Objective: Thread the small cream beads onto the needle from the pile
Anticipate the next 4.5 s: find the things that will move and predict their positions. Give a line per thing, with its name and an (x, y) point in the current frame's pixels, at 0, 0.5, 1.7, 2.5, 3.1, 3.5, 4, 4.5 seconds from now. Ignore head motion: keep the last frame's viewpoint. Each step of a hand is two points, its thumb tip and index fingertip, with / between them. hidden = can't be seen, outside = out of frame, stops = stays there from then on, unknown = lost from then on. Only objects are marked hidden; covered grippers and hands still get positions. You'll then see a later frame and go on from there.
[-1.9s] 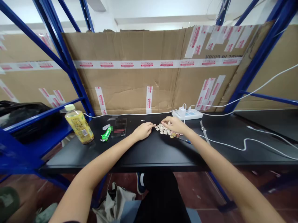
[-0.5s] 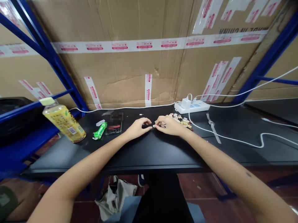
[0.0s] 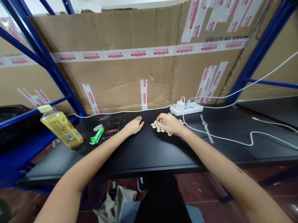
small white pin: (140, 125) (144, 132) (142, 129) (144, 128) stops
left hand: (144, 123)/(142, 118) (144, 131)/(147, 129) (145, 131)/(145, 130) (146, 130)/(147, 128) (146, 130)/(146, 129) stops
right hand: (157, 122)/(158, 123) (155, 125)/(156, 126) (147, 132)/(148, 133) (148, 128)/(148, 130) (148, 129)/(148, 131) (148, 128)/(148, 130) (153, 127)/(151, 128) (152, 132)/(151, 132)

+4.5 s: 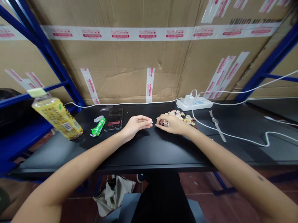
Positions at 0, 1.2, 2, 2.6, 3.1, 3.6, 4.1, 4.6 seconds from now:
right hand: (158, 126)/(157, 126) (156, 124)/(153, 120) (157, 125)/(155, 123) (156, 125)/(154, 123) (156, 124)/(153, 121) (156, 124)/(154, 120) (157, 124)/(156, 123) (157, 122)/(153, 120)

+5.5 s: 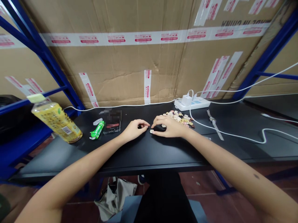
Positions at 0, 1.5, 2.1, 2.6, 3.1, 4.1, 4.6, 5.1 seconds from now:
blue-handled needle tool: hidden (196, 135) (196, 135) (193, 133) (200, 127) (161, 117) (161, 122) (157, 124)
cream button bead: hidden hidden hidden (163, 128) (164, 130) (143, 122) (145, 123) (144, 125)
left hand: (148, 127)/(151, 127) (149, 130)/(152, 130) (150, 130)/(153, 130) (160, 141)/(164, 128) (165, 136)/(167, 130) (147, 124)/(147, 121) (148, 125)/(147, 121) (146, 126)/(148, 123)
right hand: (154, 133)/(153, 130) (178, 130)/(181, 129) (167, 127)/(167, 127) (189, 132)/(188, 131) (197, 129)/(196, 129) (161, 119)/(159, 119) (159, 122)/(157, 123) (158, 125)/(157, 126)

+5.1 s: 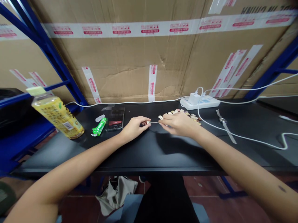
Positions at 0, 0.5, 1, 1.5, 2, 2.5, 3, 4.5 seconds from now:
blue-handled needle tool: (163, 123) (166, 122) (165, 115) (163, 122) (164, 121) (163, 120) (163, 119) (169, 109)
cream button bead: (149, 123) (148, 121) (150, 121) (154, 124) (155, 123) (154, 123) (156, 122) hidden
small white bead: hidden hidden hidden hidden hidden hidden (152, 120) (142, 116)
left hand: (151, 125)/(152, 122) (151, 124)/(152, 119) (153, 125)/(153, 119) (155, 128)/(156, 123) (156, 128)/(154, 124) (156, 128)/(154, 124) (154, 124)/(152, 120) (154, 129)/(156, 121)
right hand: (163, 124)/(162, 125) (163, 122)/(160, 123) (165, 116)/(161, 116) (158, 127)/(156, 123) (159, 127)/(158, 122) (158, 126)/(156, 123) (159, 125)/(158, 121) (164, 109)/(161, 114)

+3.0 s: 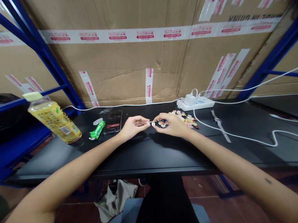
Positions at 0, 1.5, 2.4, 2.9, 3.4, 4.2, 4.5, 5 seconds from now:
blue-handled needle tool: (160, 121) (164, 111) (165, 116) (165, 114) (162, 120) (162, 117) stops
cream button bead: (153, 124) hidden (149, 119) stops
small white bead: (149, 123) (139, 119) stops
cream button bead: hidden hidden hidden hidden (157, 125) (155, 132) stops
left hand: (151, 126)/(149, 122) (151, 131)/(154, 123) (152, 132)/(153, 124) (146, 127)/(145, 121) (147, 128)/(148, 123) (152, 134)/(159, 131) (154, 134)/(157, 133) (155, 136)/(155, 133)
right hand: (156, 127)/(155, 123) (161, 111)/(158, 116) (162, 110)/(162, 114) (165, 116)/(162, 116) (161, 121)/(156, 123) (161, 119)/(156, 116) (161, 118)/(156, 116) (161, 117)/(158, 114)

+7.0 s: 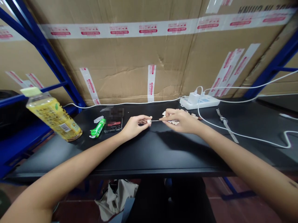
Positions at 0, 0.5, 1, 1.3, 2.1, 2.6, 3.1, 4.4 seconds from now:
blue-handled needle tool: (165, 120) (164, 122) (168, 111) (164, 121) (164, 121) (164, 118) stops
cream button bead: (149, 121) (149, 123) (149, 120) (153, 123) (155, 123) (158, 120) (158, 120) hidden
small white bead: hidden hidden hidden hidden hidden (151, 122) (140, 118) (143, 115)
left hand: (153, 124)/(153, 119) (151, 125)/(153, 120) (151, 123)/(152, 117) (154, 127)/(155, 121) (156, 126)/(157, 122) (153, 124)/(154, 118) (140, 118)/(142, 114) (146, 117)/(144, 115)
right hand: (166, 122)/(159, 121) (164, 123)/(159, 124) (168, 113)/(164, 111) (159, 128)/(157, 122) (158, 126)/(157, 122) (160, 123)/(159, 120) (160, 123)/(159, 120) (159, 123)/(156, 119)

